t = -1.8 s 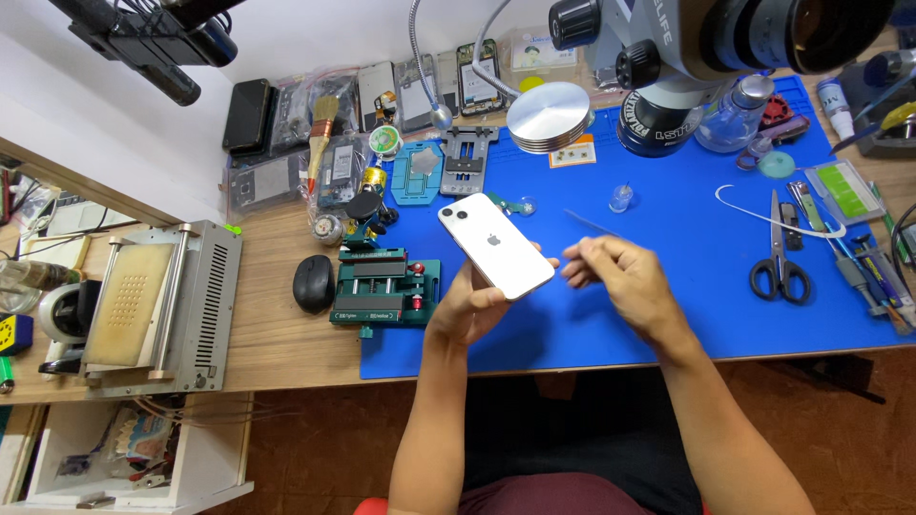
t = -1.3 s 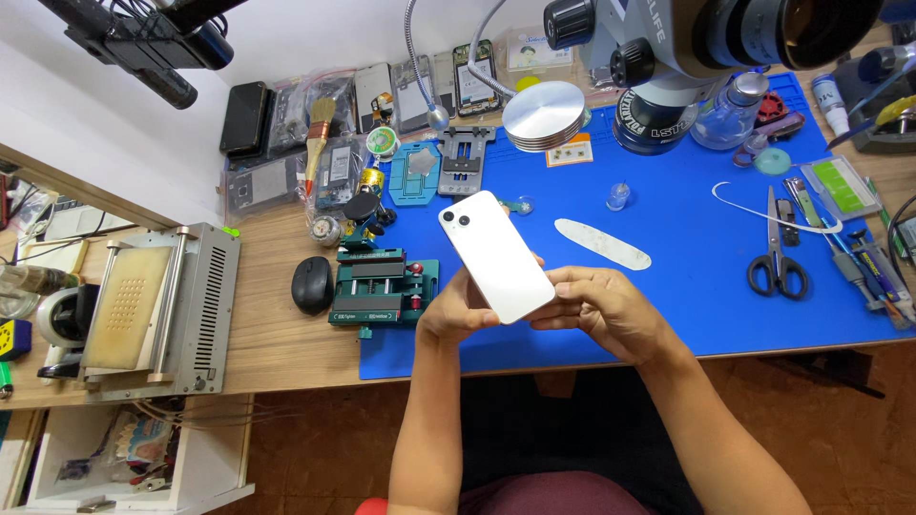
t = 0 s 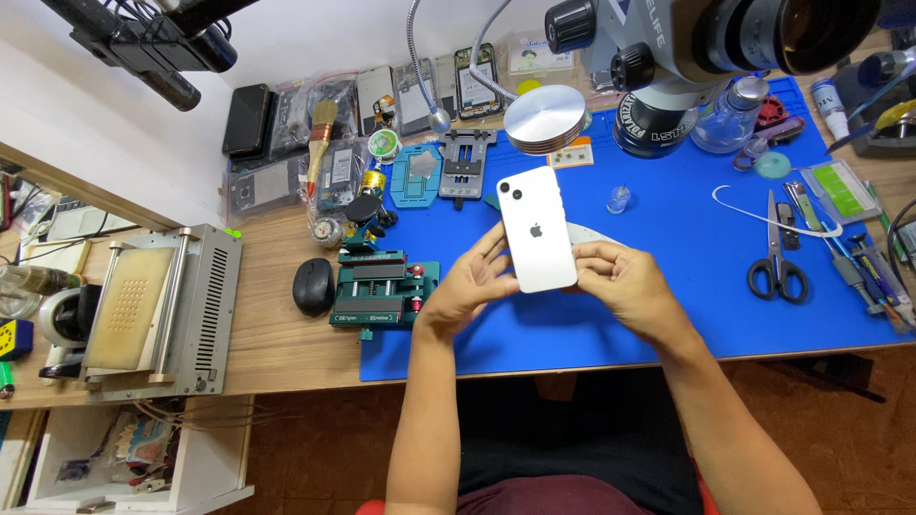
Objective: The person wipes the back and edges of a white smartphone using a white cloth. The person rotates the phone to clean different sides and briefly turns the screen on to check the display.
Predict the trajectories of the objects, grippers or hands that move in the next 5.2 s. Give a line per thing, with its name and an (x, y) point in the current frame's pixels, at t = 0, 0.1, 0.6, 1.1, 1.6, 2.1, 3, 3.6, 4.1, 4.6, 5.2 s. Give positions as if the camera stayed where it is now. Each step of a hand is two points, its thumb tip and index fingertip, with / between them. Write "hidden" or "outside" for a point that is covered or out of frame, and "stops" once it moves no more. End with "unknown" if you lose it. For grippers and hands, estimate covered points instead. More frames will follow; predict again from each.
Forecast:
white smartphone: (537, 230) (544, 219) (537, 219) (526, 221) (503, 227) (500, 231) (518, 232) (521, 226) (509, 235) (528, 240) (519, 236)
left hand: (522, 296)/(512, 223) (535, 267)/(517, 219) (564, 258)/(518, 216) (561, 260)/(511, 213) (535, 244)/(501, 220) (535, 245)/(487, 225) (564, 262)/(468, 222) (572, 262)/(481, 216) (526, 241)/(505, 216) (508, 249)/(505, 213) (480, 243)/(521, 215)
right hand: (575, 285)/(563, 259) (580, 273)/(572, 248) (574, 270)/(566, 248) (569, 269)/(559, 245) (556, 265)/(554, 252) (550, 266)/(546, 261) (566, 262)/(570, 267) (569, 263)/(570, 269) (536, 296)/(549, 250) (539, 310)/(560, 250) (516, 301)/(565, 243)

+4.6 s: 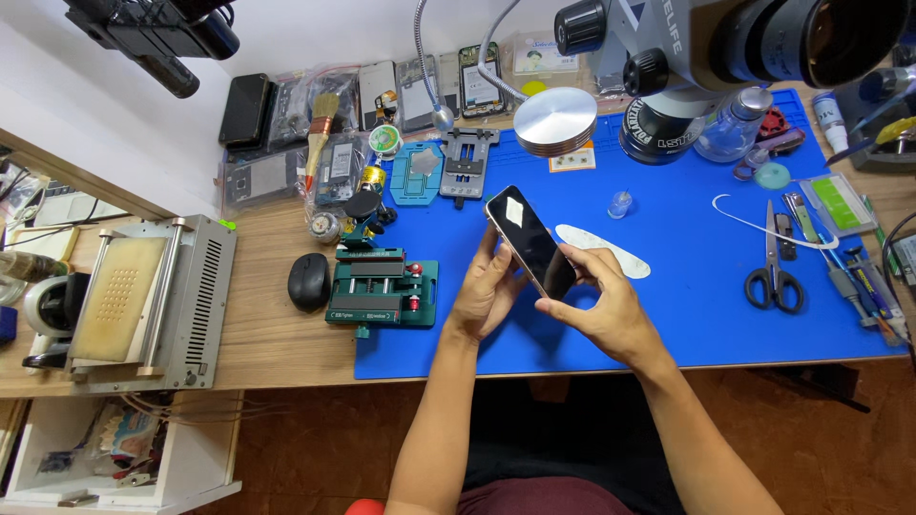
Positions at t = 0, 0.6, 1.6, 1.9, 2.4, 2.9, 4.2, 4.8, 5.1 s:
white smartphone: (531, 243) (523, 239) (515, 242) (520, 244) (518, 246) (516, 255) (516, 246) (506, 250) (504, 248)
left hand: (511, 252)/(509, 215) (484, 245)/(527, 218) (483, 238)/(530, 223) (487, 240)/(536, 227) (485, 240)/(533, 231) (482, 249)/(532, 238) (537, 262)/(517, 229) (521, 265)/(505, 229) (523, 264)/(499, 227)
right hand: (540, 314)/(563, 254) (518, 305)/(570, 248) (553, 286)/(559, 262) (537, 289)/(560, 264) (565, 278)/(553, 263) (564, 280)/(542, 276) (547, 290)/(534, 269) (548, 304)/(535, 297) (550, 300)/(537, 295)

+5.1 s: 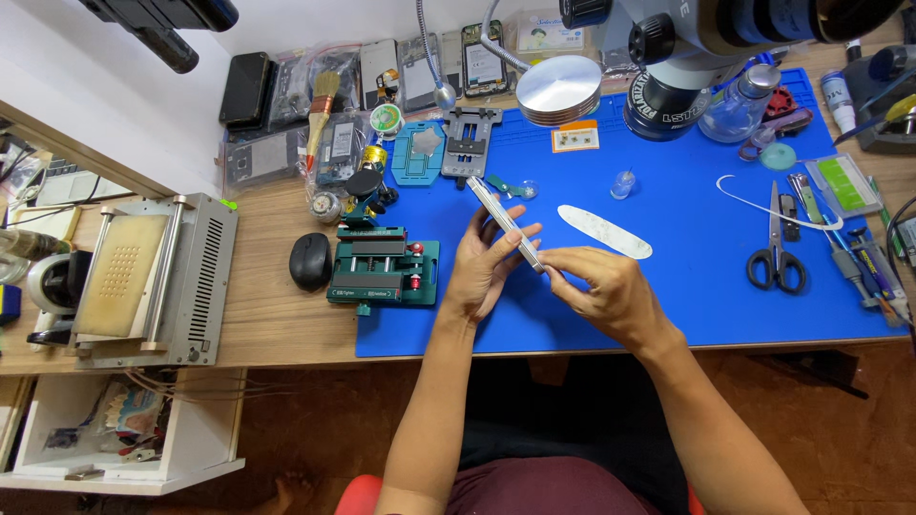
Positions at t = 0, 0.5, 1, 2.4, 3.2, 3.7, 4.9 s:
white smartphone: (505, 225) (504, 192) (507, 191) (496, 191) (498, 188) (498, 190) (473, 202)
thin white oblong pry card: (604, 232) (604, 232) (604, 232) (604, 232) (604, 232) (568, 186) hidden
left hand: (523, 240)/(500, 205) (536, 215)/(486, 179) (544, 219)/(498, 184) (494, 209)/(505, 180) (462, 212)/(527, 169) (469, 215)/(521, 174) (508, 225)/(455, 193)
right hand: (550, 275)/(537, 270) (561, 226)/(547, 213) (563, 214)/(557, 203) (578, 239)/(584, 220) (577, 239)/(582, 219) (573, 236)/(580, 212) (551, 225)/(548, 227)

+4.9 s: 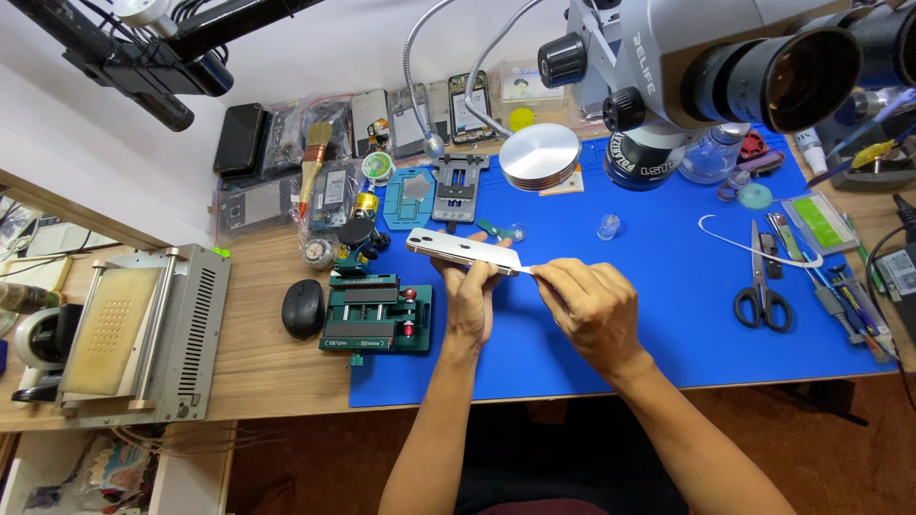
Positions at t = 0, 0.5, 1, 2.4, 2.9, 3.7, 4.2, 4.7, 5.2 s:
thin white oblong pry card: (530, 270) (529, 270) (532, 271) (530, 271) (537, 274) (573, 265) (551, 257) (552, 262) (554, 253)
left hand: (499, 274)/(447, 241) (497, 273)/(449, 244) (496, 273)/(448, 245) (498, 276)/(448, 248) (503, 275)/(459, 246) (487, 276)/(459, 248) (473, 268)/(477, 245) (473, 265)/(481, 242) (485, 272)/(465, 243)
right hand: (540, 277)/(537, 280) (535, 279)/(536, 282) (539, 280)/(542, 282) (538, 278)/(532, 282) (543, 281)/(537, 286) (583, 265)/(576, 269) (539, 262)/(541, 252) (537, 267)/(548, 257) (544, 263)/(548, 244)

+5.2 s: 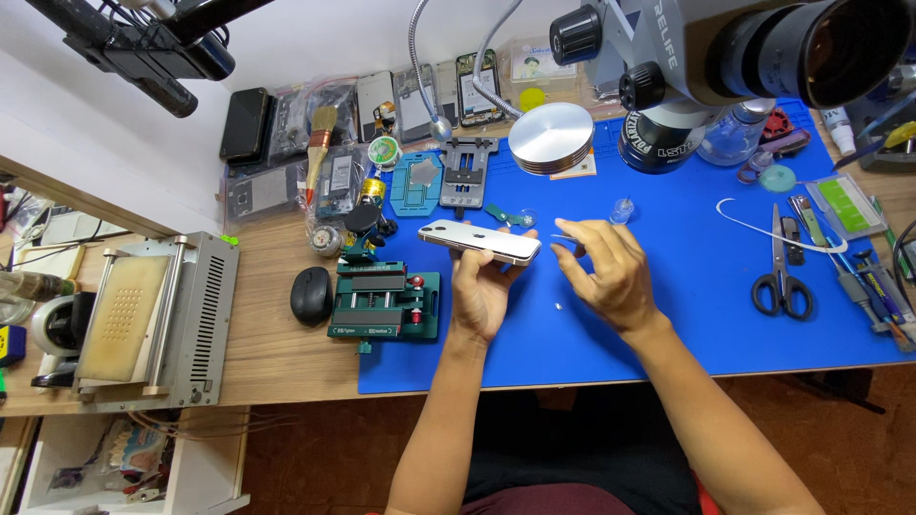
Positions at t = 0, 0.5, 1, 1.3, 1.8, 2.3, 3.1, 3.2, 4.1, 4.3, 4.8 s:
white smartphone: (479, 240) (484, 241) (494, 247) (493, 248) (480, 241) (486, 237) (495, 241) (493, 241) (511, 271) (523, 264) (548, 239)
thin white oblong pry card: (564, 239) (592, 269) (602, 252) (591, 266) (618, 264) (620, 265) (639, 286) (637, 276) (557, 236) stops
left hand: (493, 259)/(472, 229) (514, 271)/(469, 232) (527, 277)/(475, 234) (523, 278)/(474, 236) (482, 260)/(481, 226) (457, 259)/(506, 219) (457, 262)/(518, 218) (457, 266)/(512, 220) (481, 318)/(546, 236) (501, 308)/(552, 232) (556, 285)/(536, 238)
right hand: (553, 250)/(558, 230) (599, 241)/(572, 222) (546, 272)/(554, 265) (541, 266)/(543, 267) (584, 257)/(582, 258) (590, 263)/(588, 264) (567, 267)/(575, 268) (578, 248)/(587, 251) (562, 317)/(510, 292) (569, 314)/(520, 284) (557, 297)/(556, 247)

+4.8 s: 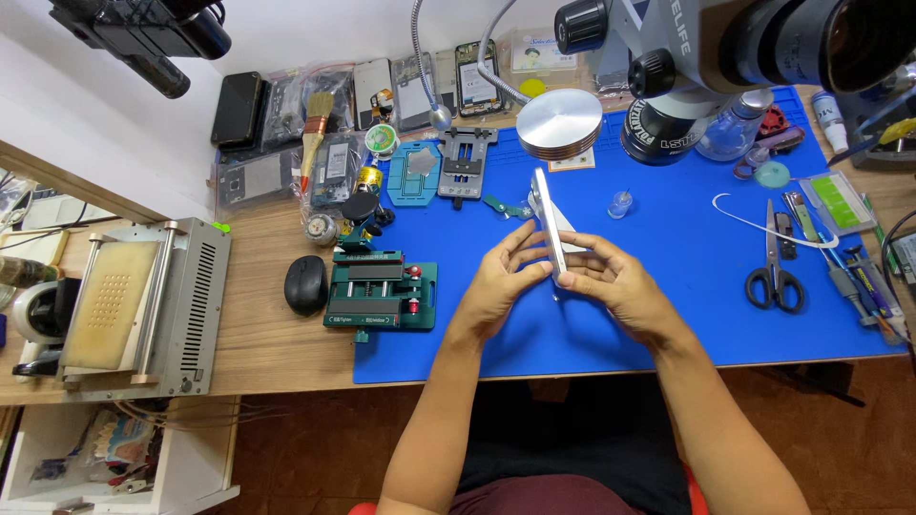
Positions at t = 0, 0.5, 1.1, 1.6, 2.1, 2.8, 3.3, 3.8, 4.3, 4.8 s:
white smartphone: (548, 229) (541, 227) (530, 229) (518, 241) (499, 244) (484, 246) stops
thin white oblong pry card: (563, 226) (563, 226) (563, 226) (563, 226) (563, 226) (545, 207) (541, 207) (557, 257) (548, 256) hidden
left hand: (556, 275)/(535, 228) (562, 272)/(542, 218) (558, 266)/(532, 218) (533, 250)/(479, 203) (502, 255)/(453, 225) (495, 261)/(439, 225) (495, 260)/(438, 226) (498, 260)/(439, 226) (499, 261)/(439, 227) (502, 262)/(438, 216)
right hand: (557, 286)/(557, 237) (558, 289)/(557, 241) (550, 280)/(548, 243) (554, 274)/(549, 249) (575, 240)/(574, 232) (541, 227)/(555, 201) (538, 220)/(541, 203) (556, 263)/(554, 263) (550, 267)/(545, 267) (549, 263)/(543, 267)

